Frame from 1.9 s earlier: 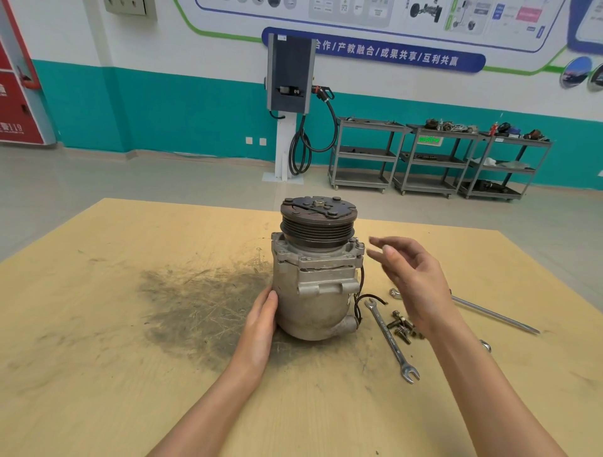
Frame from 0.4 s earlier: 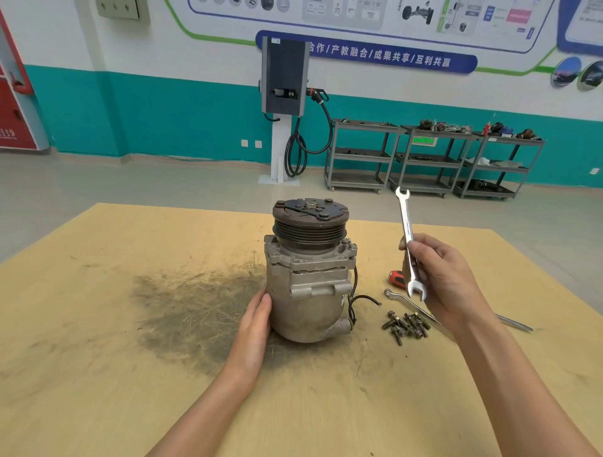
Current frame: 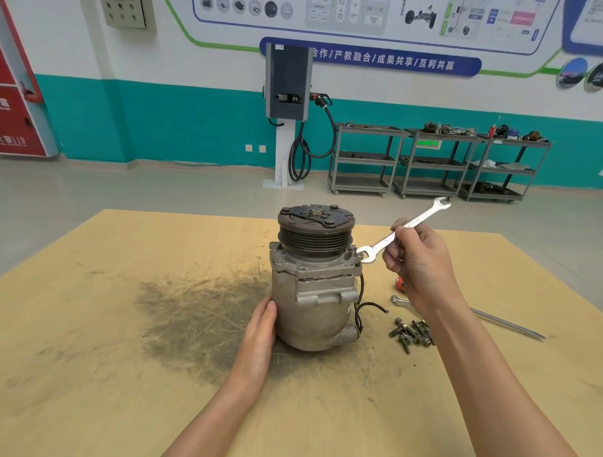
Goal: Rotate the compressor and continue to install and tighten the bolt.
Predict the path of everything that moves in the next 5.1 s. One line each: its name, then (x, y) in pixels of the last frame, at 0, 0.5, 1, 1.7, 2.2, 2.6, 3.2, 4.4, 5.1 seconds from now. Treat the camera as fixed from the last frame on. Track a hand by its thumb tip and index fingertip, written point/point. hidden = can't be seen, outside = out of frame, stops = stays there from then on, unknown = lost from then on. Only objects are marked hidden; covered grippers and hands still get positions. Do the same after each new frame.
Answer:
silver open-end wrench: (404, 229) (428, 223) (433, 227) (425, 222) (418, 239) (417, 238) (426, 251) (423, 263) (423, 263)
right hand: (395, 232)/(392, 230) (426, 216)/(408, 222) (422, 224)/(408, 217) (422, 221)/(442, 216) (424, 227)/(419, 231) (427, 223)/(421, 229) (431, 233)/(424, 244) (425, 246)/(407, 257) (423, 247)/(400, 255)

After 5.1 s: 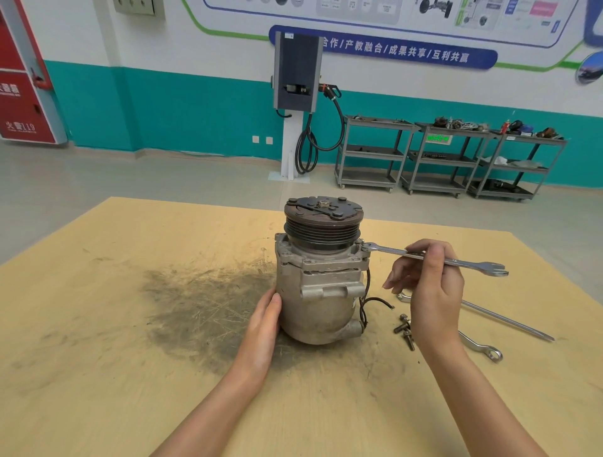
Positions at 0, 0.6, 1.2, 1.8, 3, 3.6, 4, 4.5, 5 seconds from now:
silver open-end wrench: (434, 258) (434, 260) (434, 253) (434, 259) (432, 264) (441, 253) (429, 316) (381, 357) (384, 356)
right hand: (434, 242)/(410, 250) (434, 242)/(405, 251) (437, 236)/(407, 249) (429, 243)/(405, 252) (426, 249)/(402, 256) (436, 238)/(410, 243) (410, 312)/(402, 314) (399, 374)/(377, 349) (333, 278)/(370, 238)

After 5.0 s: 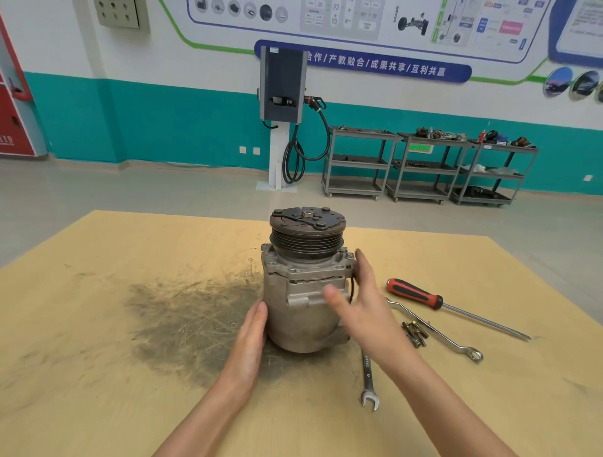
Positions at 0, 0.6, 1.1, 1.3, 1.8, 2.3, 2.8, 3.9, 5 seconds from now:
small flanged hex bolt: hidden hidden hidden hidden hidden hidden (409, 326) (393, 253) hidden
left hand: (267, 299)/(276, 287) (269, 312)/(272, 298) (263, 308)/(271, 295) (261, 304)/(278, 293) (270, 309)/(272, 296) (255, 327)/(261, 310) (255, 324)/(259, 317) (263, 317)/(270, 306) (310, 362)/(294, 313)
right hand: (317, 286)/(353, 245) (323, 282)/(341, 238) (318, 292)/(362, 257) (321, 292)/(362, 257) (344, 286)/(353, 248) (365, 276)/(356, 250) (401, 328)/(399, 325) (404, 250)/(397, 248) (339, 240)/(336, 238)

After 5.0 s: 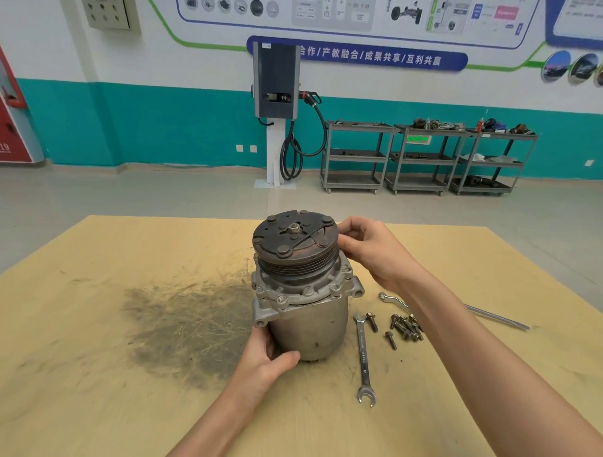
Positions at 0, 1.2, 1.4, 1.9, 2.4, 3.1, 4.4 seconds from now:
left hand: (304, 361)/(288, 312) (287, 364)/(283, 299) (286, 363)/(282, 297) (286, 360)/(283, 301) (294, 360)/(285, 301) (310, 345)/(281, 295) (310, 346)/(278, 294)
right hand: (330, 237)/(327, 236) (332, 233)/(337, 236) (338, 233)/(329, 234) (332, 235)/(333, 235) (332, 236)/(336, 235) (343, 240)/(343, 242) (343, 247)/(346, 248)

